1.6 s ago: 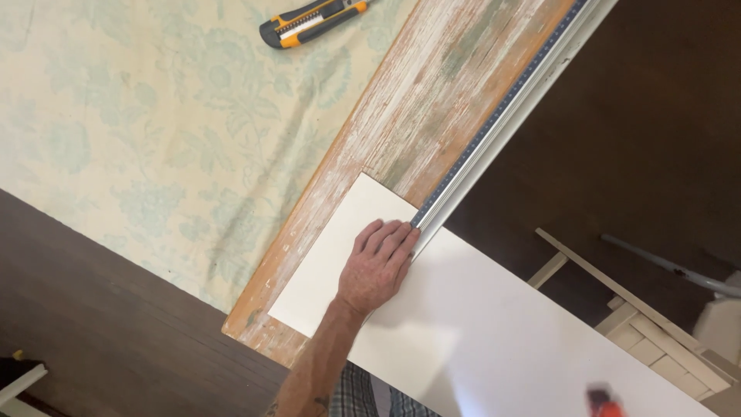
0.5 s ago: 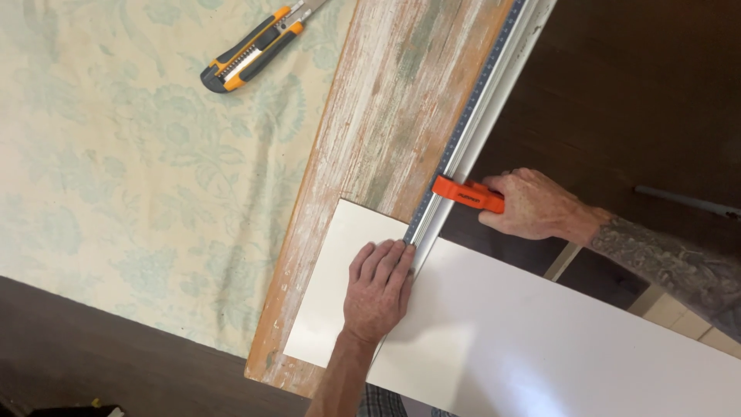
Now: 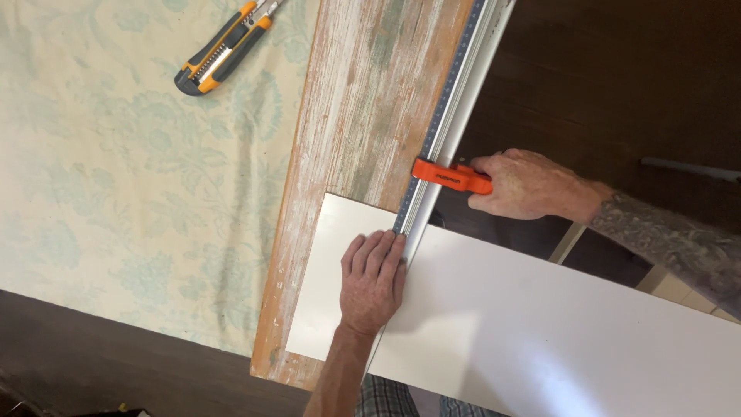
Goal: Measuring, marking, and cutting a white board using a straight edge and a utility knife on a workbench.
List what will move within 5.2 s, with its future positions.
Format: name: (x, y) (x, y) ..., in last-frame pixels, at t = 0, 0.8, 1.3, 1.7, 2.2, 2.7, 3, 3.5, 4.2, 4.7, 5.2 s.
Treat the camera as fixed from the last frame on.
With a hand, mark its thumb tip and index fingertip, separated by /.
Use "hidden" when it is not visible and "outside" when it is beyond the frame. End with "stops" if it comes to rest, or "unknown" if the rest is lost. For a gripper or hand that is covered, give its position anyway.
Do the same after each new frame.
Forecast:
yellow and black utility knife: (227, 47) (227, 47) (227, 47) (219, 40) (562, 366) (404, 308) (399, 298) (391, 293) outside outside outside
left hand: (406, 262)/(407, 235) (403, 262)/(404, 235) (400, 265)/(399, 240) (393, 270)/(392, 257) (384, 266)/(385, 242) (385, 267)/(393, 238) (372, 278)/(392, 237) (364, 302)/(394, 237) (359, 311)/(395, 229) (359, 303)/(396, 226) (359, 303)/(392, 224)
right hand: (465, 196)/(486, 194) (462, 201)/(480, 180) (383, 147)/(376, 95) (190, 65)/(141, 56) (486, 376)/(533, 344) (385, 332)/(415, 302) (382, 321)/(409, 292) (370, 317)/(399, 287) outside/(374, 415) outside/(355, 404) outside/(353, 403)

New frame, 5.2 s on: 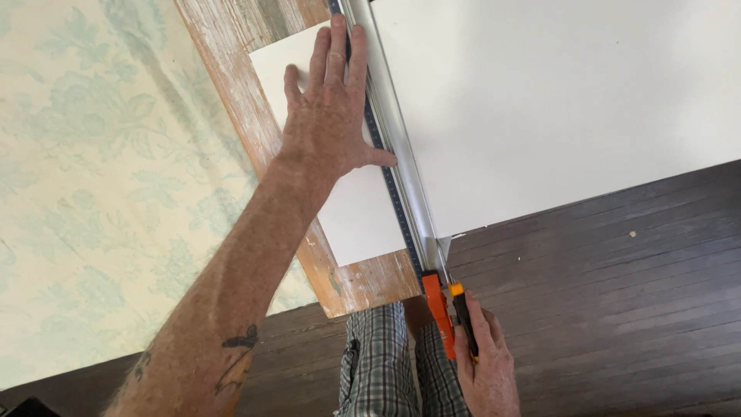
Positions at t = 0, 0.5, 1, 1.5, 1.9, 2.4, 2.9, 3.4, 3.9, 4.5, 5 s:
yellow and black utility knife: (462, 310) (480, 260) (491, 0) outside outside outside outside outside outside outside outside
right hand: (459, 331)/(469, 289) (473, 287)/(493, 237) (471, 30)/(472, 14) outside outside outside outside outside outside outside outside

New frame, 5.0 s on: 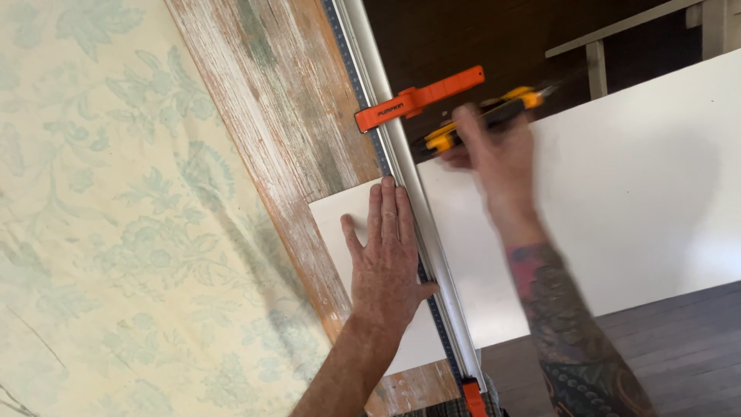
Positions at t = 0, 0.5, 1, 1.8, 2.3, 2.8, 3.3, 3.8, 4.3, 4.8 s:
yellow and black utility knife: (493, 116) (545, 119) (465, 208) (442, 223) (444, 225) (442, 225) (474, 247) (476, 247) (471, 244) (464, 242)
left hand: (432, 295)/(402, 192) (434, 287)/(403, 191) (387, 177)/(404, 83) (374, 168)/(385, 92) (373, 170)/(382, 94) (373, 171)/(382, 96) (378, 167)/(386, 91) (379, 170)/(383, 96) (375, 163)/(391, 88) (376, 160)/(395, 72)
right hand: (476, 97)/(498, 103) (512, 105)/(523, 107) (421, 215)/(432, 197) (402, 235)/(428, 213) (401, 235)/(428, 213) (401, 235)/(427, 213) (440, 247)/(446, 228) (442, 249)/(453, 235) (440, 245)/(447, 231) (422, 251)/(435, 228)

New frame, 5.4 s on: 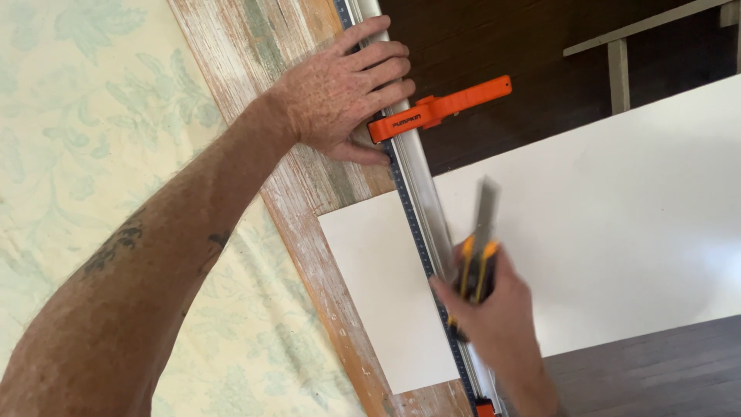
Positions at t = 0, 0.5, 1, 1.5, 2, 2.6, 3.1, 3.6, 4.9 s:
orange spring clamp: (434, 110) (434, 110) (418, 127) (422, 125) (425, 118) (433, 115) (432, 111) (438, 107) (445, 96)
yellow and black utility knife: (477, 271) (353, 324) (371, 327) (371, 327) (371, 327) (371, 327) (371, 327) (371, 327) (484, 265)
left hand: (389, 166)/(409, 86) (379, 173)/(410, 86) (386, 94)/(403, 67) (385, 96)/(394, 72) (375, 102)/(397, 70) (377, 127)/(407, 69) (371, 134)/(399, 71) (369, 115)/(403, 61) (454, 315)/(420, 217)
right hand: (430, 286)/(453, 262) (351, 346)/(356, 302) (442, 129)/(451, 108) (439, 139)/(464, 126) (445, 128)/(469, 114) (457, 126)/(474, 114) (456, 123)/(470, 115) (465, 122)/(461, 107) (477, 296)/(496, 236)

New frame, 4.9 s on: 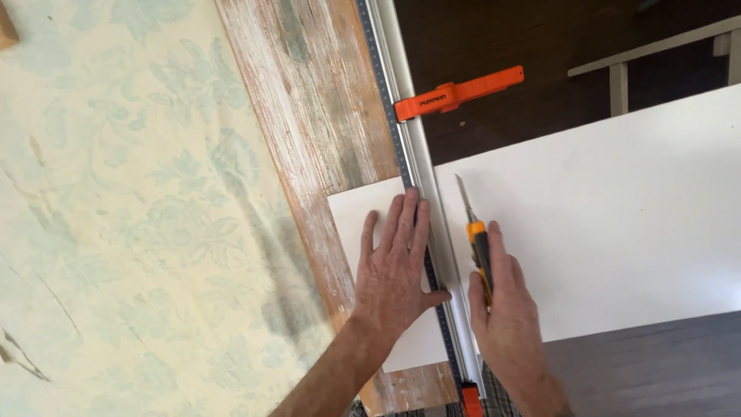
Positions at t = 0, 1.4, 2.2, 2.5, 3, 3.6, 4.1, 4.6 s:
yellow and black utility knife: (479, 249) (517, 403) (491, 415) (503, 416) (558, 235) (527, 120) (521, 115) (577, 107)
right hand: (472, 277)/(492, 224) outside/(524, 382) outside/(496, 390) outside/(509, 392) (556, 249)/(549, 229) (500, 118)/(525, 114) (494, 111)/(525, 109) (544, 106)/(578, 84)

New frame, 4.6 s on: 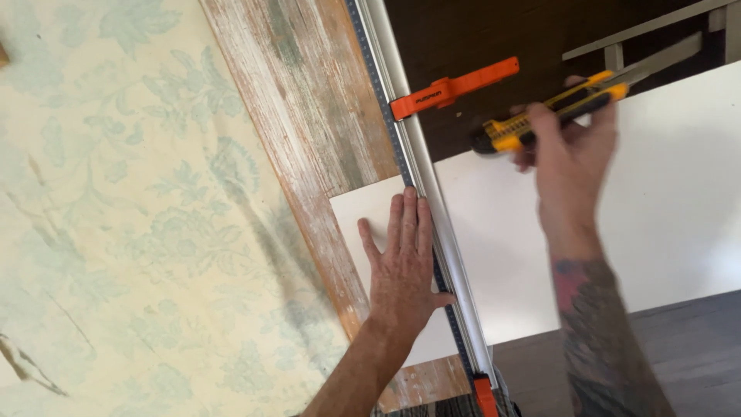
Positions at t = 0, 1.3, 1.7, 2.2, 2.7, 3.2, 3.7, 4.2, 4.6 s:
yellow and black utility knife: (567, 107) (460, 246) (450, 239) (447, 236) (453, 256) (470, 306) (484, 355) outside (489, 321)
right hand: (534, 108)/(567, 84) (459, 267)/(459, 219) (451, 261)/(448, 210) (452, 263)/(447, 212) (461, 284)/(453, 232) (472, 332)/(471, 283) (487, 384)/(487, 336) outside/(512, 402) (486, 347)/(490, 294)

